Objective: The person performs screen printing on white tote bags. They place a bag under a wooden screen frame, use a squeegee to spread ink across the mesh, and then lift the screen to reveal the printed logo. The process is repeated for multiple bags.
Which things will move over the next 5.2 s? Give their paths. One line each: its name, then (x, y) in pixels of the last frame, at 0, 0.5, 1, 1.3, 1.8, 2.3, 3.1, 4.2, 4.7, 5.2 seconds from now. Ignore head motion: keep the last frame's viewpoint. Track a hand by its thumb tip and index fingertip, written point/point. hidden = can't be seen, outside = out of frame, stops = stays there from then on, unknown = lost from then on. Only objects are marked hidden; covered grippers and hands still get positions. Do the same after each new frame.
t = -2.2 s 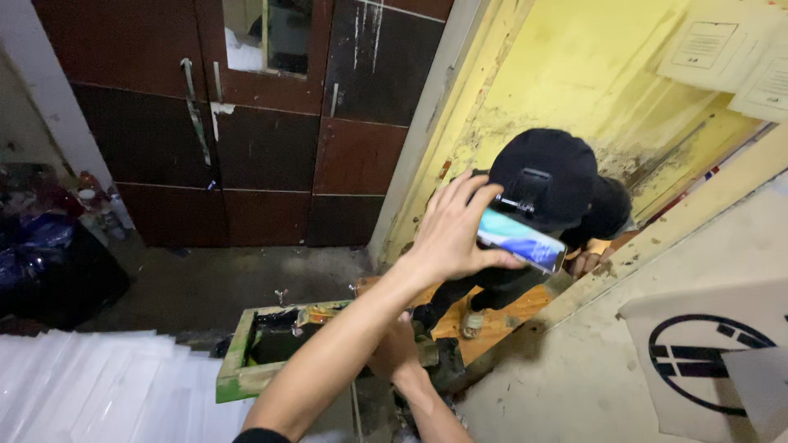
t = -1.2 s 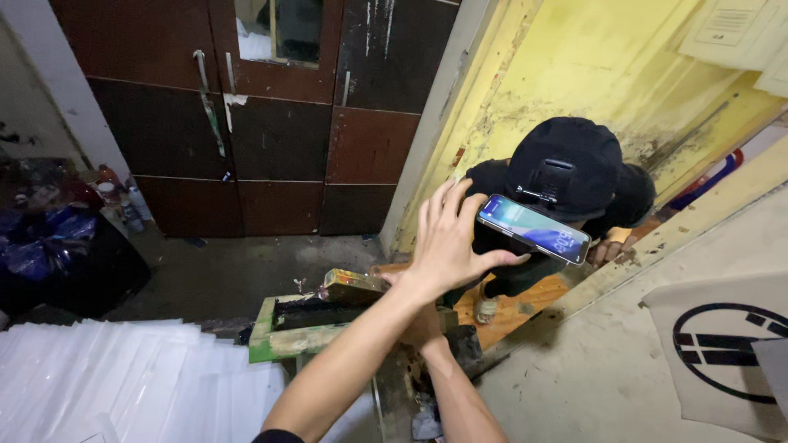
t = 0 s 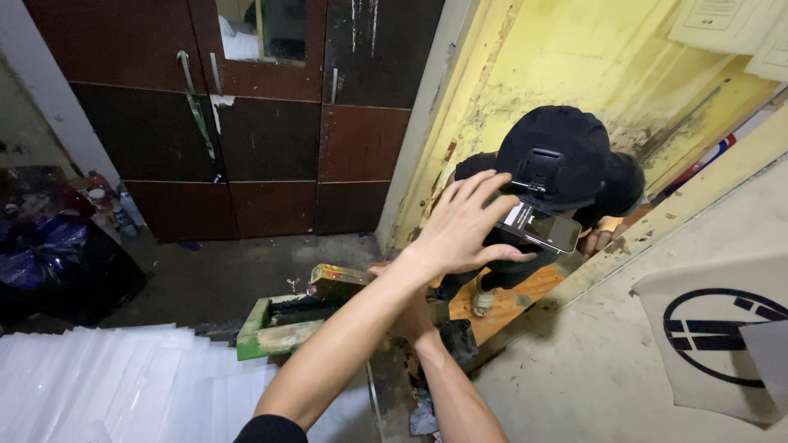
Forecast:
wooden screen frame with green paint: (318, 325) (318, 326) (320, 317) (345, 314) (353, 311) (347, 318) (345, 317) (342, 314) (343, 311) (337, 361)
wooden squeegee: (352, 283) (355, 284) (336, 266) (360, 268) (366, 267) (367, 278) (364, 271) (358, 268) (357, 269) (369, 366)
white plastic bag: hidden hidden (334, 418) (334, 418) (334, 418) (330, 402) (332, 426) (333, 403) (334, 401) outside
left hand: (521, 260)/(516, 202) (525, 253)/(520, 199) (440, 317)/(412, 258) outside outside (314, 391)/(312, 383) (320, 426)/(313, 397) (342, 403)/(333, 371) (344, 401)/(333, 370) outside/(285, 433)
right hand: (383, 294)/(385, 264) (383, 286)/(385, 256) (376, 290)/(377, 259) (371, 286)/(373, 264) (378, 284)/(377, 258) (380, 296)/(381, 268) (377, 288)/(377, 260) (373, 285)/(375, 259) (371, 282)/(375, 258) (390, 376)/(382, 357)

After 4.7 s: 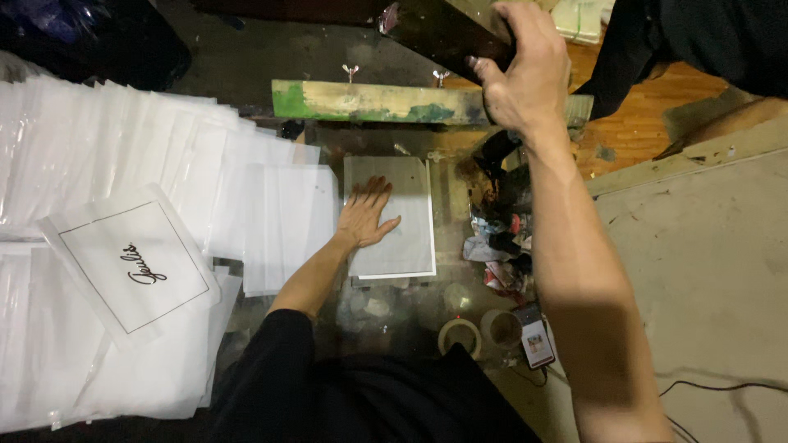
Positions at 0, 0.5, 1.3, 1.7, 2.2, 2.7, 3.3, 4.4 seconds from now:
wooden screen frame with green paint: (425, 105) (401, 175) (384, 202) (381, 211) (379, 200) (381, 207) (373, 198) (395, 173)
wooden squeegee: (458, 34) (444, 188) (392, 196) (395, 259) (399, 242) (396, 157) (393, 255) (443, 194)
white plastic bag: (389, 217) (388, 263) stops
left hand: (398, 219)/(389, 186) (358, 264)/(336, 238) (349, 303)/(323, 306) (344, 307)/(322, 308) (337, 302)/(313, 305) (339, 304)/(316, 306) (336, 304)/(313, 310) (331, 244)/(322, 232)
right hand: (476, 64)/(495, 16) (468, 204)/(465, 179) (405, 207)/(393, 192) (397, 276)/(395, 247) (406, 264)/(399, 237) (396, 175)/(397, 149) (398, 273)/(394, 247) (472, 222)/(468, 188)

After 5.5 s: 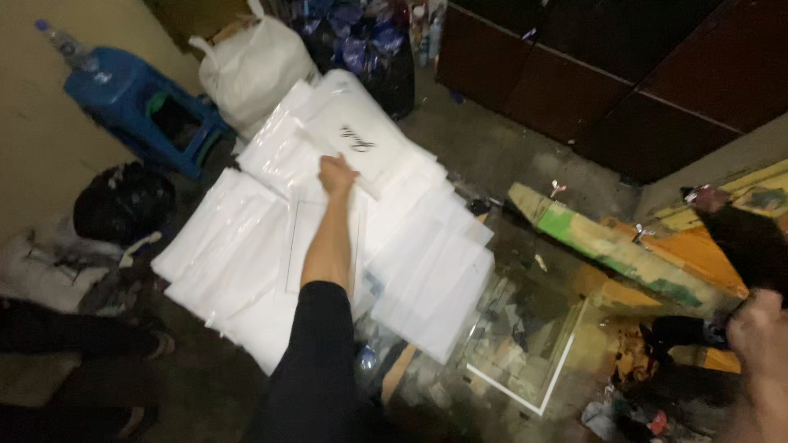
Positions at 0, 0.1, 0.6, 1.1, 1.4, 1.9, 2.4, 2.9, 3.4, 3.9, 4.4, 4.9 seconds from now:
wooden screen frame with green paint: (622, 252) (629, 254) (631, 256) (671, 281) (669, 282) (669, 280) (668, 284) (664, 283) (659, 296) (531, 313) (527, 310) (531, 304)
wooden squeegee: (745, 246) (757, 249) (768, 245) (767, 252) (761, 255) (761, 252) (759, 257) (756, 254) (746, 270) (564, 257) (509, 364) (523, 322)
white plastic bag: (357, 139) (344, 129) (334, 128) stops
white plastic bag: (431, 293) (431, 293) (433, 285) (496, 308) (530, 316) (526, 322) (520, 323) (529, 326) (534, 333) hidden hidden hidden
left hand: (344, 156)/(340, 163) (341, 149)/(331, 153) (436, 301)/(440, 270) (508, 341)/(511, 317) (548, 368)/(548, 327) (538, 363)/(536, 329) (518, 307)/(526, 287) (530, 321)/(529, 285) (527, 315)/(522, 280) (444, 376)/(426, 361) (437, 373)/(425, 354) (438, 372)/(420, 350)
right hand: (752, 310)/(745, 316) (763, 309)/(749, 318) (762, 295)/outside (765, 299)/outside (765, 306)/outside (764, 302)/outside (765, 307)/outside (755, 304)/outside (741, 320)/outside (564, 281)/(573, 261) (509, 385)/(519, 355) (529, 341)/(530, 314)

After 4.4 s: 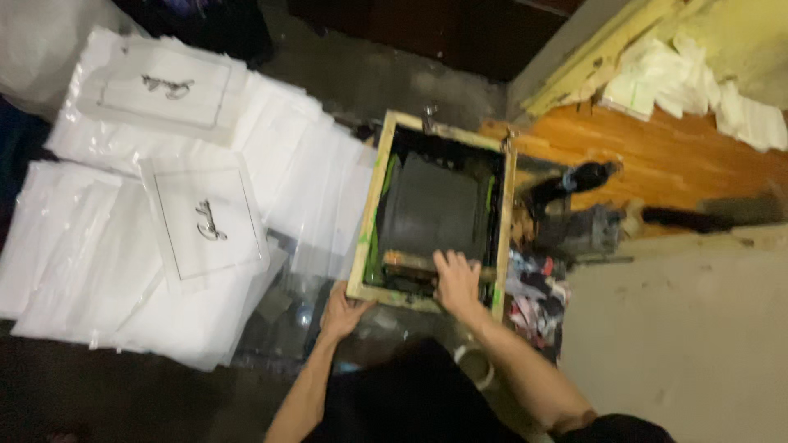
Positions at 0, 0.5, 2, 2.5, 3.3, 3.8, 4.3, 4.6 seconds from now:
wooden screen frame with green paint: (435, 215) (436, 208) (532, 125) (510, 101) (509, 118) (515, 114) (521, 111) (525, 116)
wooden squeegee: (433, 267) (435, 227) (577, 64) (588, 54) (563, 64) (576, 71) (588, 78) (581, 77)
white plastic bag: hidden hidden (416, 245) (271, 277) (231, 272) stops
dark ink-stained rag: hidden hidden hidden hidden (540, 256) (475, 172) (509, 222) (535, 260)
left hand: (374, 299)/(358, 288) (374, 297)/(352, 285) (380, 241)/(374, 246) (232, 302)/(226, 293) (509, 273)/(514, 272) (472, 179)/(475, 181) (516, 161)/(507, 154) (533, 277)/(529, 283)
right hand: (438, 285)/(439, 257) (444, 242)/(438, 218) (586, 106)/(610, 60) (602, 80)/(626, 49) (577, 102)/(601, 59) unknown

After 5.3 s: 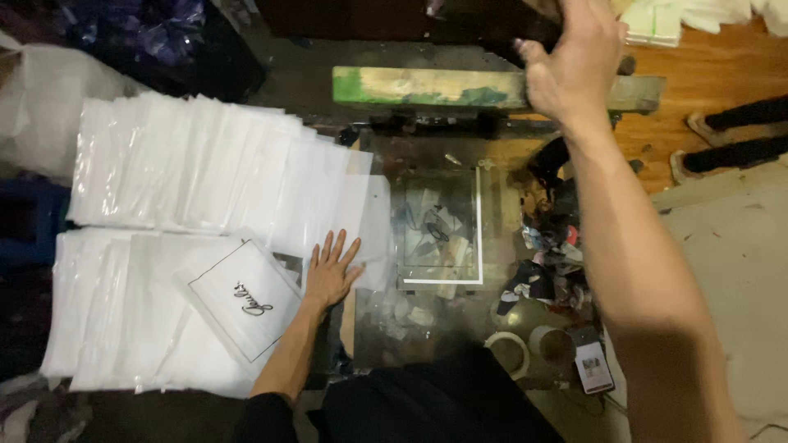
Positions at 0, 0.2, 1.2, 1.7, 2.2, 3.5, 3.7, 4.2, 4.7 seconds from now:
wooden screen frame with green paint: (492, 89) (480, 97) (474, 109) (418, 216) (407, 218) (437, 186) (452, 158) (479, 104) (502, 87)
wooden squeegee: (511, 25) (505, 26) (502, 29) (432, 159) (436, 260) (492, 219) (517, 144) (520, 11) outside
white plastic bag: (351, 234) (367, 219) (433, 227) hidden hidden (301, 315) (301, 315) (428, 230) (211, 255)
left hand: (361, 266)/(358, 238) (370, 250)/(373, 231) (412, 242)/(404, 228) (382, 302)/(360, 308) (373, 301)/(346, 311) (375, 247)/(364, 249) (371, 221)/(370, 208) (386, 256)/(381, 260) (186, 300)/(166, 311)
right hand: (518, 47)/outside (516, 47)/(543, 5) (514, 74)/(534, 18) (441, 176)/(439, 157) (441, 273)/(437, 244) (507, 236)/(512, 211) (538, 166)/(536, 134) (546, 65)/(555, 2) (545, 43)/outside

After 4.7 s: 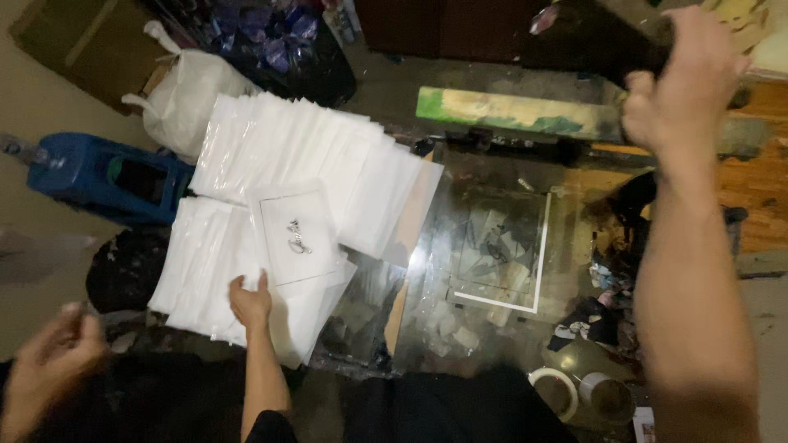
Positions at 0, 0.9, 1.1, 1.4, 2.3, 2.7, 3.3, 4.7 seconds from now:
wooden screen frame with green paint: (585, 119) (560, 133) (554, 135) (556, 135) (497, 226) (492, 224) (484, 220) (516, 135)
wooden squeegee: (622, 37) (613, 47) (608, 52) (610, 53) (505, 248) (508, 191) (498, 281) (564, 65)
white plastic bag: (295, 236) (315, 232) (315, 232) (315, 232) (315, 232) (315, 232) hidden hidden
white plastic bag: hidden (494, 239) (494, 236) (497, 238) hidden hidden hidden (461, 239)
left hand: (266, 273)/(250, 279) (519, 278)/(508, 248) (522, 278)/(510, 244) (527, 279)/(514, 246) (441, 317)/(426, 298) (431, 307)/(420, 293) (428, 310)/(407, 307) (418, 257)/(411, 262)
right hand: (638, 80)/(661, 23) (630, 95)/(650, 43) (623, 101)/(647, 46) (627, 99)/(651, 46) (519, 250)/(510, 234) (516, 206)/(512, 197) (503, 302)/(503, 268) (593, 104)/(609, 55)

